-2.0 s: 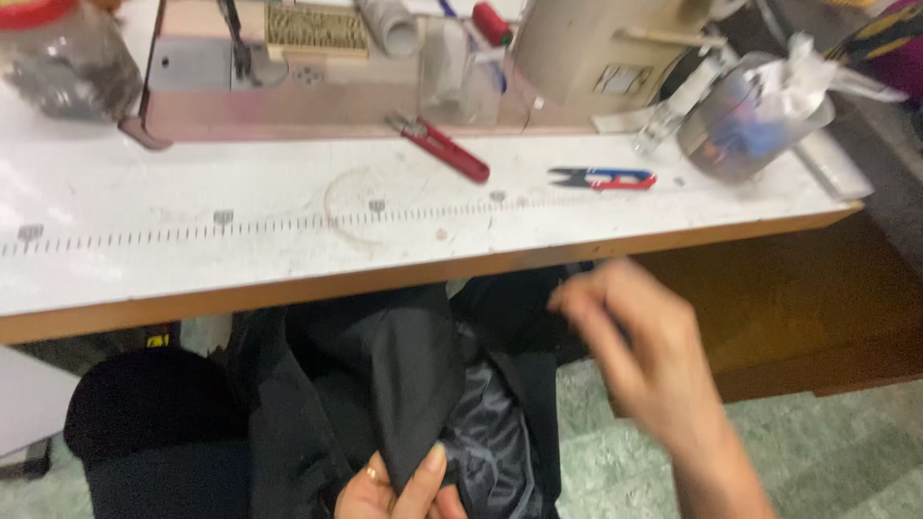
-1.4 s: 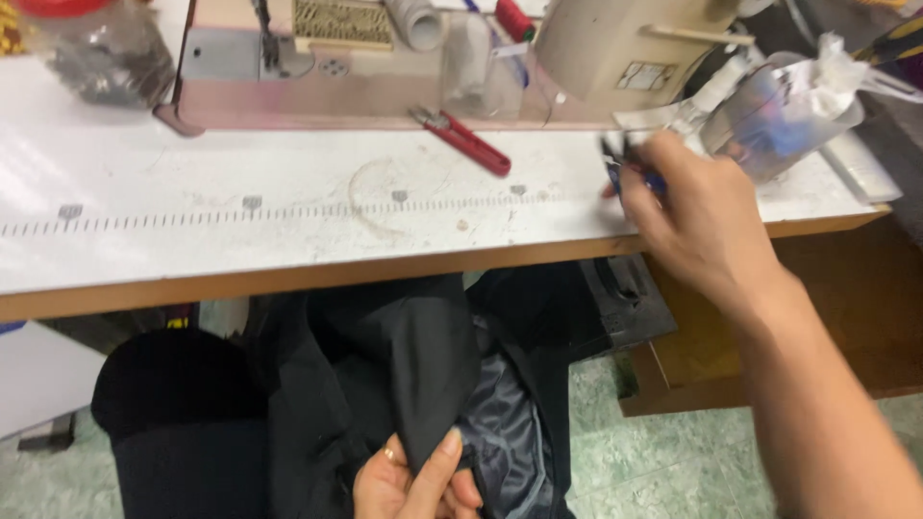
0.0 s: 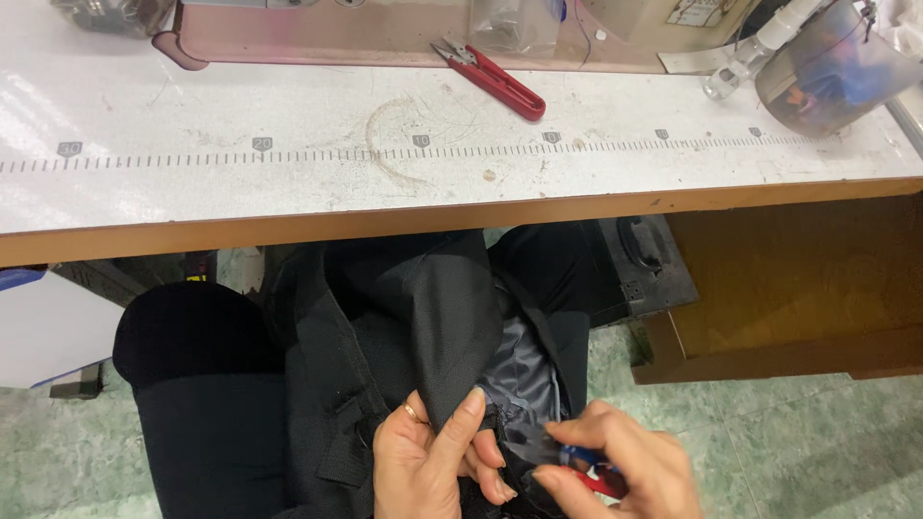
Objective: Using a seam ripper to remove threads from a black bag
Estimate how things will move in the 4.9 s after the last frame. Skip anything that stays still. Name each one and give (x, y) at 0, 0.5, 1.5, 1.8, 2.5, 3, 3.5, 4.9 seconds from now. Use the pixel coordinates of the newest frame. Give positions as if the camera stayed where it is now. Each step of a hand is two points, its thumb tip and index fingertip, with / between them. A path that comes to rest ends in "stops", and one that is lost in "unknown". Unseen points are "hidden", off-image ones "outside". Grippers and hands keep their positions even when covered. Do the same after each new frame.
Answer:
blue and red thread snips: (581, 464) (567, 446) (551, 436) (555, 437) (544, 432) (547, 432) (677, 275) (649, 108)
left hand: (478, 396)/(473, 419) (479, 396)/(476, 423) (479, 398)/(484, 428) (479, 398)/(487, 437) (476, 399)/(488, 431) (475, 399)/(493, 445) (474, 398)/(492, 446) (476, 396)/(486, 409)
right hand: (533, 467)/(551, 436) (526, 446)/(551, 420) (515, 438)/(537, 418) (519, 436)/(539, 421) (513, 437)/(532, 419) (517, 435)/(537, 421) (629, 253)/(650, 272) unknown

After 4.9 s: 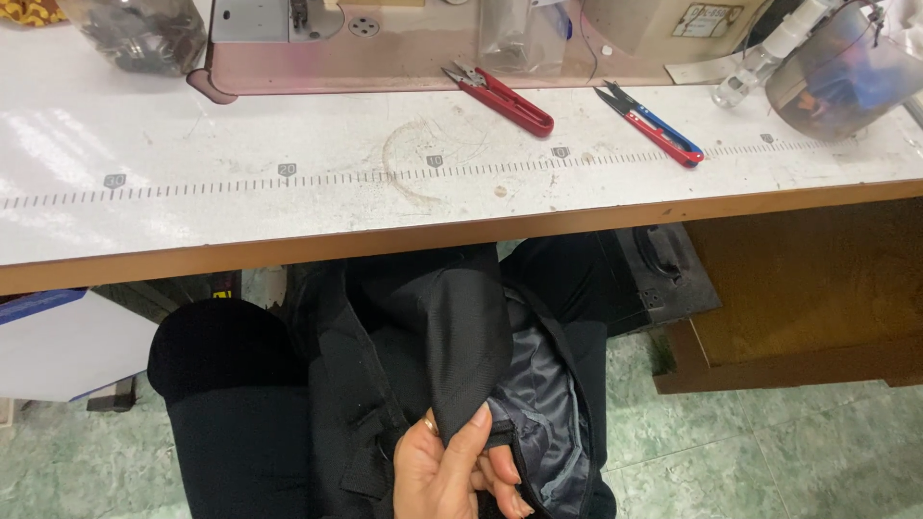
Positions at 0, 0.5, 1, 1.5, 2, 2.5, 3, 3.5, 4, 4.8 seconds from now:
blue-handled seam ripper: hidden hidden (629, 420) (554, 466) (571, 486) (573, 462) (571, 493) (571, 492) (570, 491) (561, 475)
left hand: (486, 407)/(497, 420) (485, 408)/(494, 421) (475, 406)/(490, 429) (473, 403)/(489, 442) (474, 405)/(486, 432) (474, 408)/(489, 436) (471, 410)/(480, 419) (473, 411)/(478, 416) (476, 411)/(481, 421) (482, 412)/(487, 423)

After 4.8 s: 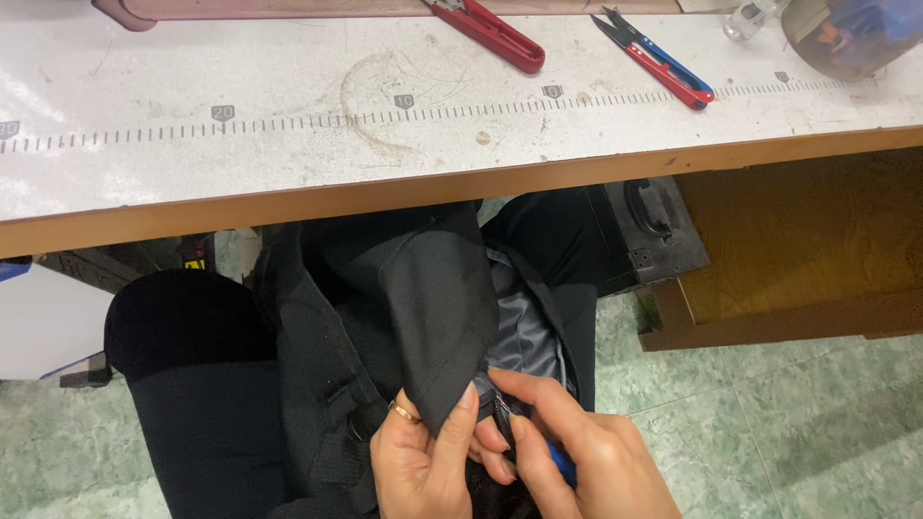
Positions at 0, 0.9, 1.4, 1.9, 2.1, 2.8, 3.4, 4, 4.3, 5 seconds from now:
blue-handled seam ripper: (554, 454) (562, 449) (558, 452) (562, 456) (565, 459) (561, 457) (564, 446) (561, 437) (564, 445) (566, 451)
left hand: (469, 391)/(475, 402) (478, 385)/(480, 411) (479, 391)/(483, 413) (482, 394)/(483, 418) (479, 393)/(482, 424) (481, 391)/(483, 424) (477, 391)/(477, 434) (474, 391)/(469, 428) (475, 395)/(474, 426) (478, 396)/(476, 430)

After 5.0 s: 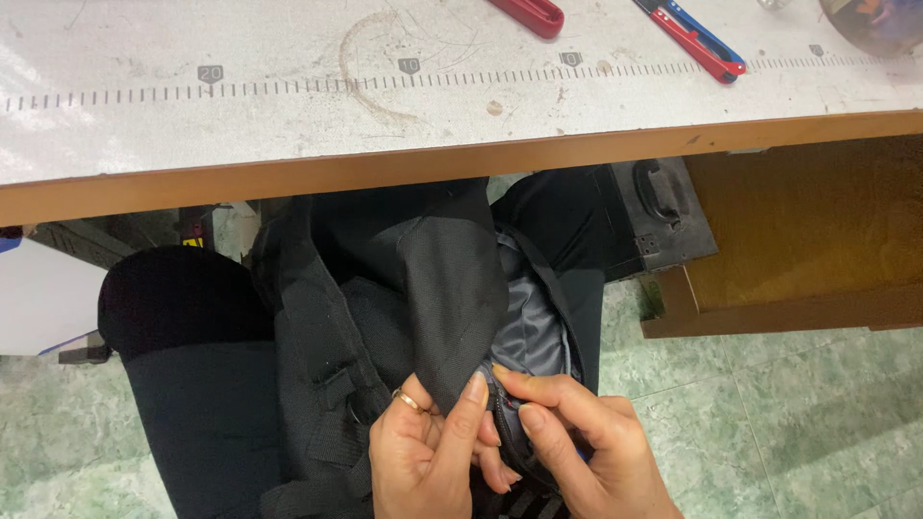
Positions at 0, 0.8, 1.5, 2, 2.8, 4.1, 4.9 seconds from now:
left hand: (483, 383)/(481, 418) (482, 378)/(481, 413) (488, 379)/(458, 423) (481, 381)/(475, 424) (489, 388)/(490, 412) stops

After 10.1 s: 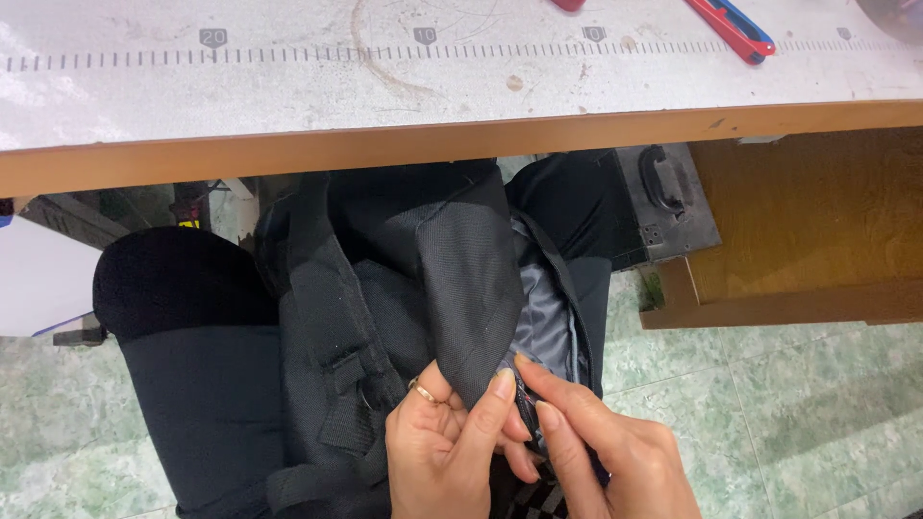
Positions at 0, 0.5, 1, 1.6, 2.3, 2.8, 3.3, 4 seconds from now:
blue-handled seam ripper: (591, 457) (591, 461) (591, 461) (586, 465) (565, 452) (575, 456) (575, 452) (569, 443)
left hand: (508, 380)/(509, 397) (509, 380)/(509, 402) (509, 381)/(510, 400) (508, 384)/(510, 393) (490, 374)/(492, 401) (492, 373)/(493, 405) (492, 370)/(498, 413) (488, 369)/(496, 378)
right hand: (546, 417)/(524, 361) (549, 417)/(521, 364) (546, 418)/(521, 363) (542, 416)/(517, 361) (530, 402)/(507, 352) (532, 408)/(513, 352) (533, 408)/(513, 351) (526, 407)/(512, 361)

